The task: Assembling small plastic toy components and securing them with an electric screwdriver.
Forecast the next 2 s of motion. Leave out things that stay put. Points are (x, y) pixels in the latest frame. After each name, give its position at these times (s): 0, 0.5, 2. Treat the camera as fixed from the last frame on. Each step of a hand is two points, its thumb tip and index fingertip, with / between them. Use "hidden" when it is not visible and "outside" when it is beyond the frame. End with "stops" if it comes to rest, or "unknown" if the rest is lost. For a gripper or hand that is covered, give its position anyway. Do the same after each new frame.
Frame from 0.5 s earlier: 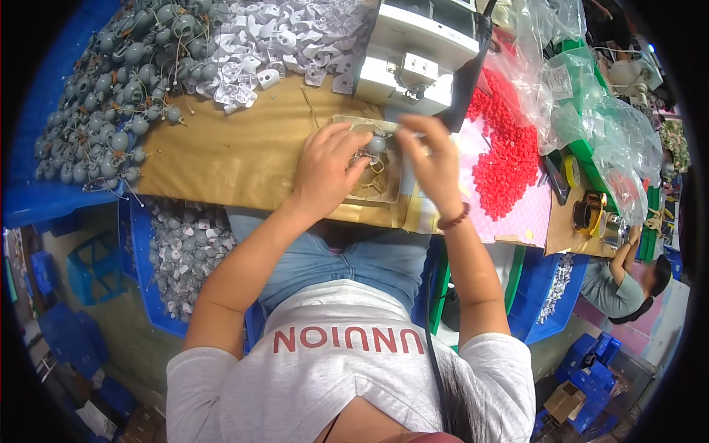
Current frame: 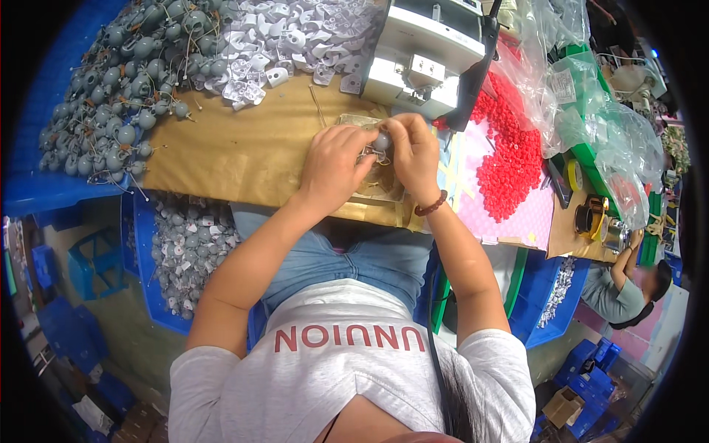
gray ball-shaped toy assembly: (379, 145) (350, 162) hidden
left hand: (372, 159)/(374, 137) (344, 177)/(342, 149) (347, 96)/(349, 73)
right hand: (393, 119)/(393, 121) (431, 108)/(412, 108) (492, 133)/(490, 123)

